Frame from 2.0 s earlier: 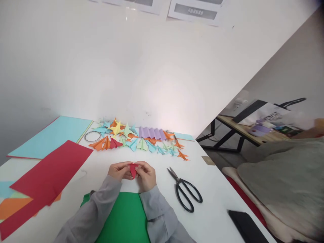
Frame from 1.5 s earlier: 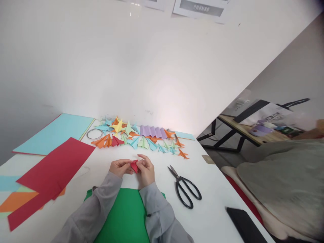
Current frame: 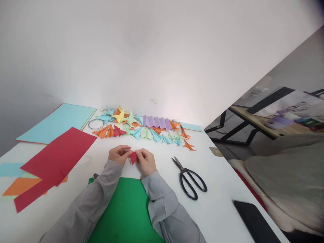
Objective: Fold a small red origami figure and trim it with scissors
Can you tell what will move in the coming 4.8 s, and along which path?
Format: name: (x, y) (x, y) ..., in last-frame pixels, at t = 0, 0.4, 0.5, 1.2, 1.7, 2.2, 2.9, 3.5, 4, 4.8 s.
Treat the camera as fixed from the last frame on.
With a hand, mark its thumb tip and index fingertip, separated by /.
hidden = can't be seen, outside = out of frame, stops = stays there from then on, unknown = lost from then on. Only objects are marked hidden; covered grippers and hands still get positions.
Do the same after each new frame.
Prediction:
small red origami figure: (133, 157) (134, 160) (135, 158) (138, 153) (135, 152) (136, 152) (135, 149) (135, 155) stops
left hand: (134, 152)/(131, 148) (136, 154)/(133, 152) (136, 154)/(134, 149) (139, 162)/(136, 145) (136, 156)/(137, 150) (137, 155)/(135, 155) (131, 148)/(130, 145) (135, 152)/(135, 147) (132, 152)/(133, 149) (136, 154)/(133, 150)
right hand: (136, 150)/(135, 156) (135, 150)/(137, 158) (137, 149)/(140, 158) (141, 148)/(140, 148) (138, 149)/(137, 153) (137, 151)/(138, 152) (134, 153)/(135, 152) (136, 151)/(137, 149) (137, 153)/(136, 151) (134, 151)/(135, 154)

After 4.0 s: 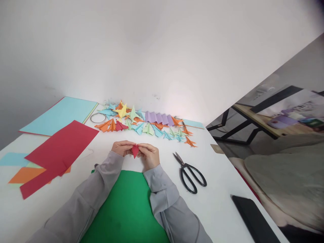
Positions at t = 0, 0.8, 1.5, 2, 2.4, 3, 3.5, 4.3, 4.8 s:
left hand: (134, 146)/(135, 143) (138, 148)/(135, 144) (138, 148)/(135, 147) (137, 146)/(135, 147) (136, 144)/(133, 151) (138, 144)/(135, 150) (136, 142)/(134, 147) (139, 148)/(136, 148) (134, 141)/(131, 145)
right hand: (139, 147)/(138, 145) (136, 145)/(137, 148) (138, 144)/(140, 152) (138, 144)/(140, 153) (133, 147)/(136, 154) (140, 142)/(139, 153) (136, 147)/(139, 143) (140, 143)/(140, 147) (135, 145)/(137, 146)

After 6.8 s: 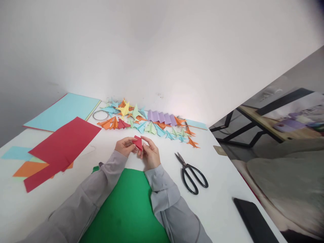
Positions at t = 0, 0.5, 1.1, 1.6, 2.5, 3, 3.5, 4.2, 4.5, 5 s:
left hand: (137, 144)/(137, 140) (139, 141)/(136, 145) (138, 144)/(136, 144) (139, 145)/(135, 144) (137, 148)/(139, 140) (136, 146)/(136, 144) (140, 147)/(131, 131) (138, 144)/(135, 141) (141, 146)/(138, 144) (140, 149)/(136, 145)
right hand: (142, 143)/(140, 137) (141, 146)/(140, 140) (141, 143)/(143, 142) (141, 144)/(141, 141) (144, 142)/(142, 141) (142, 143)/(145, 137) (139, 145)/(144, 139) (138, 144)/(140, 147) stops

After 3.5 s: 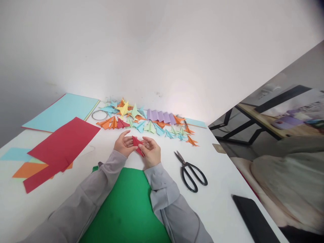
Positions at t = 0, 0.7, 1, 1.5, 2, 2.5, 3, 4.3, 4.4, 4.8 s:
small red origami figure: (137, 144) (136, 147) (139, 145) (139, 146) (136, 150) (135, 150) (139, 147) (136, 148) (135, 149) (134, 150)
left hand: (139, 146)/(130, 131) (138, 143)/(135, 140) (140, 146)/(137, 143) (140, 148)/(135, 144) (140, 145)/(138, 143) (138, 140)/(136, 146) (139, 146)/(137, 143) (138, 141)/(136, 142) (137, 140)/(135, 142) (134, 137)/(133, 140)
right hand: (139, 144)/(143, 138) (137, 144)/(139, 147) (140, 142)/(141, 148) (138, 144)/(141, 148) (136, 146)/(141, 152) (133, 148)/(137, 153) (140, 143)/(140, 150) (134, 147)/(137, 152) (133, 147)/(136, 152) (132, 149)/(134, 155)

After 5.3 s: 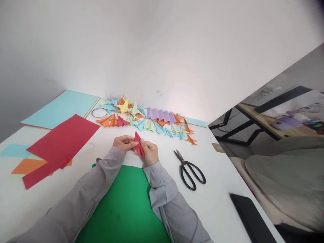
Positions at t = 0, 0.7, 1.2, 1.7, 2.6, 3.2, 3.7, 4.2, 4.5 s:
small red origami figure: (138, 144) (133, 144) (131, 142) (130, 141) (134, 142) stops
left hand: (140, 143)/(136, 140) (137, 140)/(135, 140) (134, 136)/(131, 137) (133, 136)/(130, 137) (137, 140)/(136, 140) (140, 142)/(138, 141) stops
right hand: (141, 139)/(139, 151) (134, 144)/(136, 150) (136, 142)/(135, 147) (137, 146)/(133, 142) (138, 144)/(137, 144) (140, 141)/(144, 144) (141, 141)/(144, 144) (140, 141)/(143, 143) (139, 142)/(141, 147)

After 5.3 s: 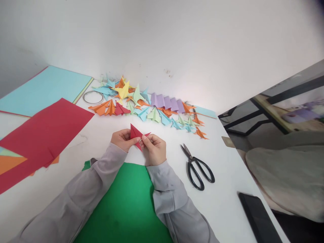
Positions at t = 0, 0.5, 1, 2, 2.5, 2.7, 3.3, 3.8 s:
left hand: (144, 138)/(139, 133) (143, 139)/(139, 133) (142, 137)/(138, 133) (139, 132)/(138, 137) (141, 137)/(138, 137) (141, 136)/(138, 137) (143, 137)/(140, 138) (139, 131)/(136, 130)

